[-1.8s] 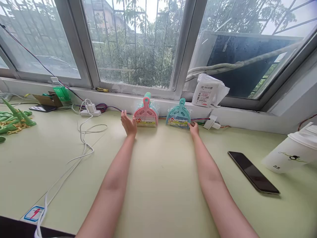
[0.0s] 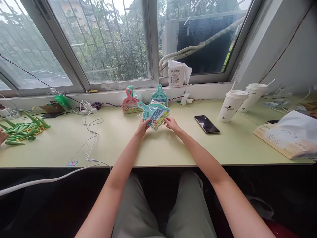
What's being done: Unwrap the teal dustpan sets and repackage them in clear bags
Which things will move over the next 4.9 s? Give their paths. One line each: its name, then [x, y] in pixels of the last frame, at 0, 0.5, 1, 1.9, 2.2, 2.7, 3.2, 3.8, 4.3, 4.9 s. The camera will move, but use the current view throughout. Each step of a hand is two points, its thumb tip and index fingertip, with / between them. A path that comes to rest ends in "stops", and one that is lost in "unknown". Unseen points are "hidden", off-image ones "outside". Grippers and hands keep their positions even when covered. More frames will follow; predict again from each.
teal dustpan: [155, 112] [159, 120] [169, 114] [148, 118] [158, 118] [161, 119] [147, 122] [153, 129] [169, 131] [170, 130]
small teal brush: [155, 112] [160, 119] [169, 113] [149, 119] [158, 121] [161, 122] [174, 124] [180, 130] [172, 129] [171, 129]
colorful label card: [159, 120] [167, 122] [175, 116] [182, 115] stops
clear plastic bag: [156, 113] [158, 116] [125, 123] [120, 123] stops
left hand: [151, 119]/[150, 116] [150, 116]/[152, 122] [119, 121]/[118, 119] [138, 116]/[141, 115] [152, 116]/[153, 113] [156, 116]/[158, 113] [139, 119]/[140, 116] [143, 124]/[143, 125] [160, 127]/[160, 129] [155, 127]/[160, 127]
right hand: [164, 119]/[163, 122] [168, 119]/[172, 117] [177, 115]/[179, 113] unknown

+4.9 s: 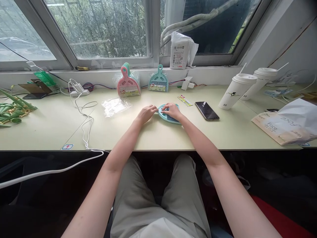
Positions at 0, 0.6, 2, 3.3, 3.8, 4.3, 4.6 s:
teal dustpan: [168, 116] [169, 115] [142, 101] [155, 99] [163, 98] [158, 105] [158, 106]
small teal brush: [170, 114] [170, 114] [143, 101] [154, 99] [162, 97] [157, 104] [157, 105]
colorful label card: [185, 100] [185, 100] [166, 112] [161, 104] [167, 100] [164, 104] [164, 106]
clear plastic bag: [115, 107] [115, 107] [115, 107] [115, 107] [112, 108] [132, 105] [132, 103]
left hand: [153, 112]/[159, 112] [154, 109]/[158, 105] [139, 99]/[138, 99] [155, 107]/[152, 98] [130, 105]/[126, 100] [139, 110]/[140, 108] [133, 108]/[135, 105]
right hand: [161, 112]/[161, 111] [162, 110]/[163, 110] [165, 111]/[164, 109] [161, 103]/[163, 98] [168, 103]/[173, 98] [166, 107]/[169, 100] [167, 108]/[168, 101]

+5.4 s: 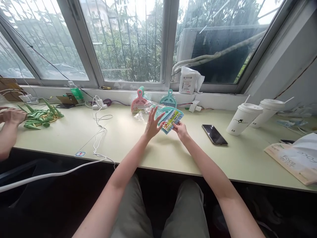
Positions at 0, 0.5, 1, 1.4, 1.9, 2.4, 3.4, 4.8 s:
clear plastic bag: [150, 112] [157, 106] [160, 107] [164, 105] [162, 106] [165, 107] [167, 106] [171, 112]
left hand: [161, 121]/[162, 113] [158, 115]/[157, 111] [166, 120]/[165, 114] [166, 120]/[162, 111] [160, 115]/[165, 116] [166, 120]/[161, 114] [161, 118]/[157, 111] [167, 120]/[167, 118]
right hand: [170, 121]/[173, 120] [169, 121]/[172, 119] [171, 120]/[173, 118] [169, 119]/[172, 118] [170, 119]/[172, 117] [170, 119]/[173, 118] [174, 117]/[174, 116] [174, 118]/[177, 117]

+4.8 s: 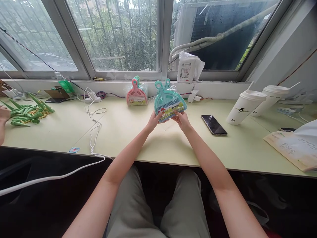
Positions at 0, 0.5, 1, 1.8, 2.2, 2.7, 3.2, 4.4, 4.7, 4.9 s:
teal dustpan: [168, 104] [168, 104] [161, 104] [166, 109] [169, 106] [158, 105] [137, 99] [135, 95] stops
small teal brush: [168, 102] [167, 103] [160, 103] [166, 108] [169, 105] [158, 104] [137, 98] [135, 94] stops
colorful label card: [171, 110] [170, 110] [163, 110] [167, 117] [169, 114] [157, 112] [137, 106] [136, 102] stops
clear plastic bag: [168, 102] [168, 103] [161, 105] [166, 110] [169, 108] [158, 106] [137, 100] [135, 96] stops
teal dustpan: [169, 86] [169, 86] [169, 86] [169, 86] [169, 86] [169, 86] [169, 86] [162, 92] [163, 95] [162, 98]
small teal brush: [166, 88] [166, 88] [166, 88] [166, 88] [166, 88] [166, 88] [166, 88] [163, 93] [163, 95] [163, 98]
colorful label card: hidden hidden hidden hidden hidden hidden [161, 98] [161, 99] [162, 102] [162, 106]
clear plastic bag: hidden hidden [166, 91] [166, 91] [166, 91] [166, 91] [166, 91] [164, 95] [164, 97] [164, 101]
left hand: [164, 111]/[164, 109] [163, 111]/[163, 109] [155, 112]/[154, 109] [162, 116]/[162, 114] [163, 116]/[159, 109] [147, 112]/[148, 112] [129, 106]/[130, 106] [129, 100]/[118, 94] [129, 99]/[121, 93] [139, 97]/[135, 92]
right hand: [172, 110]/[175, 109] [171, 110]/[173, 109] [177, 114]/[175, 107] [176, 114]/[178, 109] [178, 113]/[181, 112] [167, 112]/[171, 112] [147, 105]/[147, 103] [168, 99]/[173, 97] [169, 101]/[172, 99] [171, 106]/[174, 104]

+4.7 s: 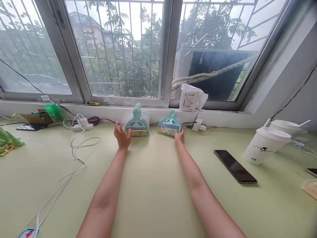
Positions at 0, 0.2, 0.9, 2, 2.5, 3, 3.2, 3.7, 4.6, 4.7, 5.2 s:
teal dustpan: [170, 125] [171, 130] [172, 144] [190, 146] [180, 147] [172, 150] [185, 153] [173, 151] [182, 165] [190, 170] [193, 171]
small teal brush: [170, 124] [171, 129] [172, 143] [189, 145] [180, 146] [172, 152] [184, 158] [199, 156] [198, 163] [196, 167] [194, 171]
colorful label card: [168, 132] [170, 138] [176, 156] [197, 154] [188, 157] [210, 153] stops
clear plastic bag: [170, 126] [171, 132] [177, 150] [133, 151] [136, 163] stops
left hand: [130, 130]/[122, 122] [143, 129]/[138, 122] [167, 147]/[162, 145] [118, 149]/[118, 147] [171, 144]/[169, 143] [161, 143]/[163, 145] [179, 150]/[177, 145] [162, 145]/[164, 145] [172, 159]/[168, 163] [179, 163]/[175, 166] [172, 161]/[178, 160]
right hand: [175, 130]/[179, 129] [179, 137]/[182, 134] [177, 160]/[176, 164] [196, 150]/[199, 148] [189, 150]/[190, 149] [201, 147]/[195, 149] [187, 149]/[185, 148] [200, 143]/[196, 147] [194, 154]/[195, 153] [190, 157]/[192, 156] [183, 163]/[183, 162]

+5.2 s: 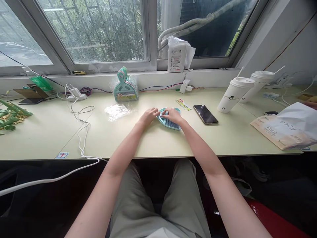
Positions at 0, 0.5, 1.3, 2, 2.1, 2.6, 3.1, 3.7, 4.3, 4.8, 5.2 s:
teal dustpan: [168, 120] [169, 120] [143, 103] [148, 105] [150, 106] [155, 106] [154, 103] [158, 103] [160, 107] [159, 108] [162, 101]
small teal brush: [169, 120] [170, 121] [143, 103] [149, 105] [150, 106] [156, 107] [153, 103] [157, 102] [159, 106] [158, 108] [162, 101]
colorful label card: [183, 104] [183, 104] [166, 114] [170, 113] [170, 113] [167, 100] [160, 107] [165, 106] [165, 109] [164, 109] [167, 104]
clear plastic bag: [118, 112] [118, 112] [118, 112] [118, 112] [118, 112] [118, 112] [118, 112] [118, 112] [134, 108] [139, 103] [145, 91]
left hand: [154, 115]/[159, 114] [155, 115]/[161, 113] [134, 103]/[136, 104] [145, 105]/[142, 104] [147, 106]/[144, 104] [153, 105]/[152, 104] [155, 110]/[151, 103] [158, 110]/[156, 103] [137, 114]/[141, 111] [145, 108]/[152, 101] [139, 99]/[129, 93]
right hand: [162, 115]/[163, 115] [162, 116]/[163, 113] [175, 113]/[169, 114] [172, 111]/[169, 110] [171, 113]/[170, 109] [166, 102]/[168, 95] [158, 110]/[158, 104] [164, 106]/[166, 104] [166, 109]/[166, 106] [165, 109]/[166, 106] [166, 105]/[169, 103]

